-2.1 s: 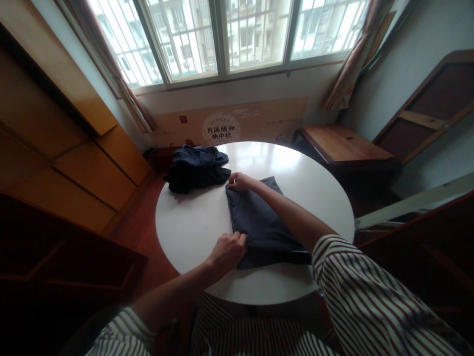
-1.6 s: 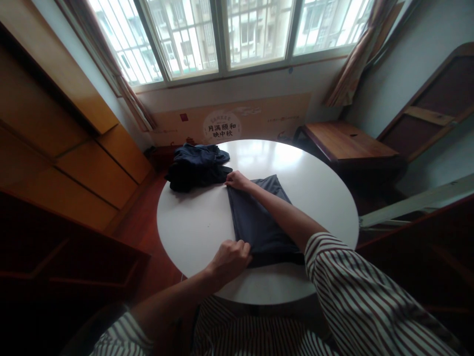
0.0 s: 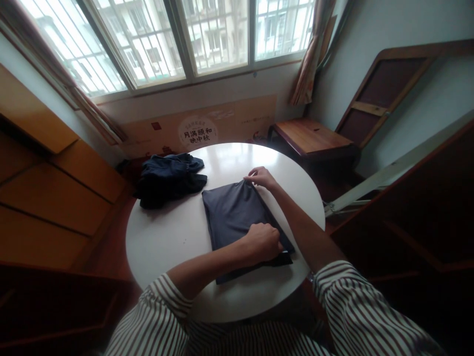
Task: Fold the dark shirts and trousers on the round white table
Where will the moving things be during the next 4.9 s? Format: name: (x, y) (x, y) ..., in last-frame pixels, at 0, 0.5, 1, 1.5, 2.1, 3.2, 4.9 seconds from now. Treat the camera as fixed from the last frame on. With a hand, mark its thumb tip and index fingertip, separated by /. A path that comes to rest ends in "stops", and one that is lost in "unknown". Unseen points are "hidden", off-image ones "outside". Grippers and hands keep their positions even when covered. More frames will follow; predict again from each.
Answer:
left hand: (278, 241)/(273, 243) (280, 248)/(274, 250) (281, 249)/(276, 250) (286, 245)/(278, 250) (287, 246)/(280, 252) (219, 256)/(220, 255) (215, 181)/(211, 188)
right hand: (242, 181)/(247, 179) (246, 175)/(248, 174) (245, 175)/(247, 172) (244, 185)/(246, 172) (248, 183)/(248, 169) (203, 199)/(205, 197) (242, 185)/(248, 180)

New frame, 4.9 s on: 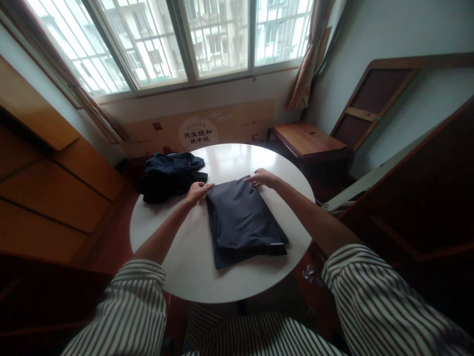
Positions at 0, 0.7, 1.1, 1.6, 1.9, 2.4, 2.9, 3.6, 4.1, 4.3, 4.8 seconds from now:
dark grey trousers: (243, 221) (229, 161) (237, 211) (240, 234) (240, 235) (240, 233) (241, 234) (240, 232) (241, 227) (235, 174) (236, 218)
left hand: (216, 177)/(212, 184) (200, 136)/(198, 137) (205, 244)/(215, 243) (211, 201)/(207, 197) (216, 202)/(214, 200) (203, 201)/(197, 190) (219, 219)/(210, 204) (222, 229)/(215, 209) (216, 234)/(215, 212) (206, 187)/(201, 168) (211, 243)/(208, 227)
right hand: (241, 182)/(246, 178) (258, 127)/(258, 128) (285, 230)/(273, 230) (257, 198)/(258, 190) (239, 191)/(241, 189) (244, 190)/(244, 190) (247, 209)/(247, 195) (255, 222)/(258, 220) (267, 210)/(265, 208) (268, 171)/(267, 166) (268, 222)/(270, 226)

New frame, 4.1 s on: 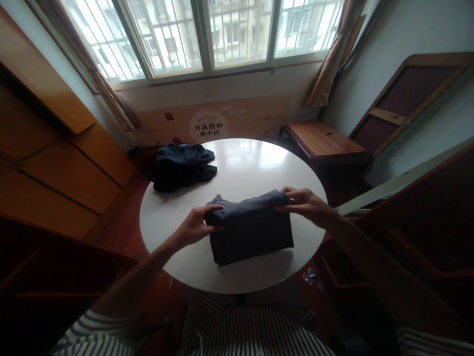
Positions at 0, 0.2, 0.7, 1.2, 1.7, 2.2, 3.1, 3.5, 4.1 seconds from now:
dark grey trousers: (250, 223) (248, 169) (244, 214) (243, 215) (244, 217) (243, 215) (245, 211) (243, 211) (243, 216)
left hand: (223, 227)/(224, 206) (218, 180)/(215, 160) (217, 236)/(215, 219) (211, 206)/(205, 199) (237, 215)/(234, 201) (232, 218)/(237, 212) (222, 198)/(219, 192) (224, 227)/(234, 221) (230, 207)/(227, 197)
right hand: (279, 209)/(276, 206) (285, 169)/(284, 163) (277, 221)/(278, 225) (264, 200)/(267, 189) (249, 203)/(247, 192) (254, 226)/(247, 210) (260, 190)/(260, 186) (259, 234)/(254, 214) (246, 201)/(247, 192)

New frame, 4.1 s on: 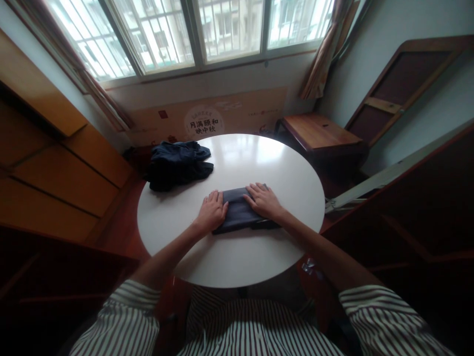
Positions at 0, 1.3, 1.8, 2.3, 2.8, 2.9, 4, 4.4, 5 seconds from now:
dark grey trousers: (241, 211) (244, 209) (243, 205) (269, 174) (274, 168) (273, 168) (280, 173) (285, 169) (288, 167)
left hand: (228, 203)/(224, 193) (225, 197)/(229, 188) (233, 228)/(232, 204) (269, 190)/(262, 175) (261, 177)/(255, 167) (261, 177)/(255, 168) unknown
right hand: (243, 196)/(244, 187) (258, 240)/(250, 222) (240, 228)/(236, 207) (274, 189)/(267, 178) (277, 171)/(277, 164) (275, 168)/(278, 161) (287, 171)/(297, 179) (292, 169)/(297, 173) (267, 160)/(269, 153)

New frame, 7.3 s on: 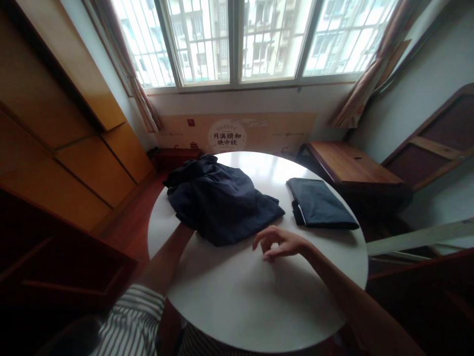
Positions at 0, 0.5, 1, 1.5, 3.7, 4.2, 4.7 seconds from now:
navy button-up shirt: hidden (240, 216) (240, 219) (241, 220) (235, 244) (255, 242) (252, 190)
right hand: (260, 250)/(255, 243) (262, 226)/(259, 214) (262, 215)/(262, 198) (258, 230)/(253, 211) (240, 211)/(236, 190) unknown

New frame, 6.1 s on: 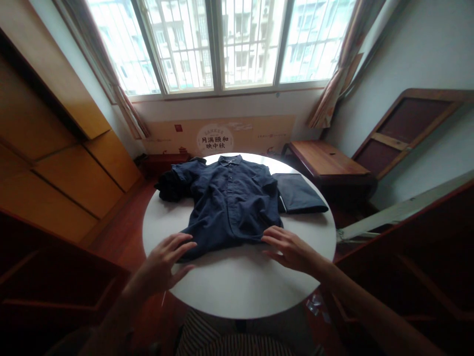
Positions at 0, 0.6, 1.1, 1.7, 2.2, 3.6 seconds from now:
navy button-up shirt: (232, 203) (229, 198) (234, 224) (235, 217) (235, 230) (240, 234)
left hand: (183, 256)/(191, 245) (178, 229)/(179, 237) (181, 283)/(193, 261) (159, 257)/(171, 248) (186, 287)/(204, 281) (240, 192)/(238, 184)
right hand: (265, 249)/(260, 242) (273, 223)/(268, 214) (314, 254)/(297, 245) (324, 236)/(319, 238) (304, 285)/(282, 279) (284, 169)/(286, 167)

